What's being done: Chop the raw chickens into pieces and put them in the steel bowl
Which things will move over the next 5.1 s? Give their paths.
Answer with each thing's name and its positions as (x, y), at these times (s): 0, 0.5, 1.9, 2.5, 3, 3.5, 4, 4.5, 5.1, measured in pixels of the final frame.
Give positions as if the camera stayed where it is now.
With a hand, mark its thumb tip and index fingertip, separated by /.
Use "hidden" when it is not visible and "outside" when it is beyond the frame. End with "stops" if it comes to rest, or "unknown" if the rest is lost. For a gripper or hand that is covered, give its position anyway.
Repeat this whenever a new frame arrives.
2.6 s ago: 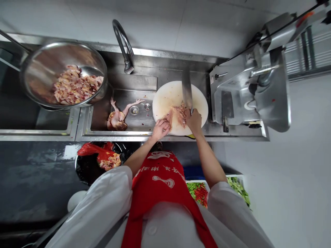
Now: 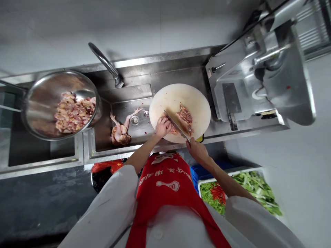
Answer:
steel cleaver: (176, 124) (167, 110) (192, 74) (169, 118) (155, 102) (160, 112) (180, 107) (166, 118) (178, 118)
raw chicken portion: (172, 127) (169, 125) (166, 126) (167, 128) (163, 125) (163, 127) (166, 123) (162, 128) (164, 123)
left hand: (171, 124)/(171, 124) (172, 125)/(172, 125) (134, 138)/(135, 138) (165, 128)/(165, 127) (162, 127)/(162, 128) (160, 127)/(161, 126) (154, 134)/(154, 132) (161, 131)/(165, 128) (168, 127)/(166, 125)
right hand: (184, 139)/(188, 138) (178, 128)/(181, 124) (180, 134)/(185, 132) (177, 135)/(179, 133) (162, 115)/(167, 118) (171, 130)/(174, 126) (187, 132)/(191, 133) (175, 135)/(178, 129) (184, 141)/(187, 135)

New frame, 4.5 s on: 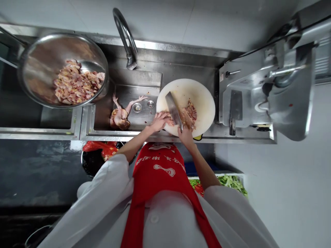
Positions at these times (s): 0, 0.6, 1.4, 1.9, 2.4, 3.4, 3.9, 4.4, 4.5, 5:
steel cleaver: (173, 110) (185, 112) (185, 91) (187, 88) (182, 111) (190, 97) (176, 103) (222, 124) (220, 125) (175, 123)
raw chicken portion: (168, 118) (172, 114) (168, 118) (162, 119) (166, 119) (175, 120) (176, 123) (187, 121) stops
bunch of raw chicken strips: (190, 114) (190, 114) (190, 114) (190, 114) (190, 114) (190, 114) (190, 114) (190, 114) (183, 103) (188, 81)
left hand: (166, 122)/(171, 119) (176, 118)/(173, 116) (161, 120)/(159, 120) (162, 119)/(160, 120) unknown
right hand: (180, 127)/(182, 123) (186, 135)/(190, 131) (186, 125)/(190, 124) (181, 129)/(187, 127) (185, 133)/(188, 133) (184, 133)/(187, 134) (181, 123)/(182, 122) (213, 145)/(207, 150) (210, 149)/(205, 154) (181, 144)/(181, 147)

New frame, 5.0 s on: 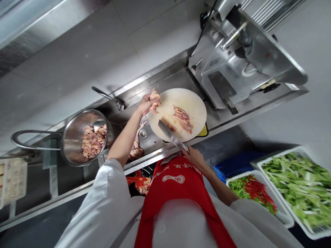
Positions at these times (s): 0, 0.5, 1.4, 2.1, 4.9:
steel cleaver: (170, 134) (178, 122) (169, 122) (167, 130) hidden
bunch of raw chicken strips: (155, 101) (144, 118) (128, 143) (145, 117) (167, 122)
right hand: (184, 151)/(188, 153) (190, 142)/(194, 145) (180, 145)/(185, 146) (182, 147)/(187, 149) unknown

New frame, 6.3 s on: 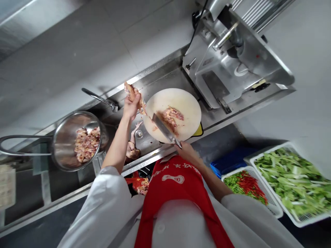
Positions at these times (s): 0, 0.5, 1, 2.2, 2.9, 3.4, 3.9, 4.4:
steel cleaver: (164, 128) (174, 120) (172, 113) (163, 125) (170, 116) (158, 110) (147, 95) (165, 116)
bunch of raw chicken strips: (136, 99) (132, 82) (138, 136) hidden (156, 127) (154, 130) stops
left hand: (141, 93)/(138, 91) (130, 75)/(129, 72) (137, 133)/(133, 134) unknown
right hand: (176, 146)/(179, 148) (183, 136)/(186, 138) (182, 132)/(188, 133) (173, 142)/(179, 142) (180, 131)/(185, 132) (168, 126)/(175, 125) (162, 126)/(168, 123) (175, 131)/(179, 130)

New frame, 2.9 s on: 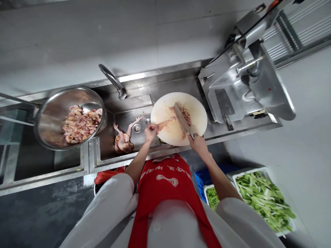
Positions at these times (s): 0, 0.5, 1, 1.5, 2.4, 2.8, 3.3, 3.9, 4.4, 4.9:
steel cleaver: (182, 118) (173, 109) (168, 92) (174, 116) (177, 117) (189, 77) (171, 108) (163, 121) (206, 123) (222, 142)
bunch of raw chicken strips: (162, 125) (160, 128) (160, 126) (159, 127) (165, 126) (163, 127) (162, 128) (160, 130) (172, 125) (168, 125)
left hand: (158, 127)/(155, 127) (156, 129)/(153, 129) (156, 130)/(154, 130) (160, 127)/(158, 127) (167, 129)/(169, 131) (157, 128)/(157, 127) (158, 130)/(158, 129) (157, 133)/(157, 131) (178, 132)/(179, 132) unknown
right hand: (188, 134)/(192, 137) (180, 128)/(185, 128) (175, 125)/(179, 124) (181, 133)/(184, 133) (184, 134)/(187, 135) (179, 125)/(183, 123) (179, 128)/(183, 128) (171, 138)/(174, 137) (201, 145)/(203, 151) (215, 161)/(212, 165)

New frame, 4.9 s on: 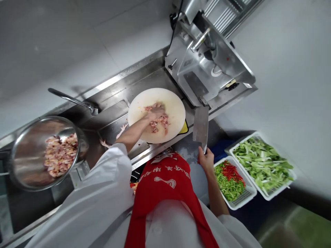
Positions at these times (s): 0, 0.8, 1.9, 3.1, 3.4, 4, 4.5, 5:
steel cleaver: (201, 125) (161, 122) (140, 125) (136, 101) (135, 94) (150, 116) (142, 117) (140, 122)
bunch of raw chicken strips: (147, 126) (140, 127) (138, 132) (136, 131) (137, 129) (144, 125) (142, 127) (139, 129)
right hand: (198, 146)/(199, 151) (171, 138)/(175, 139) (150, 135)/(153, 132) unknown

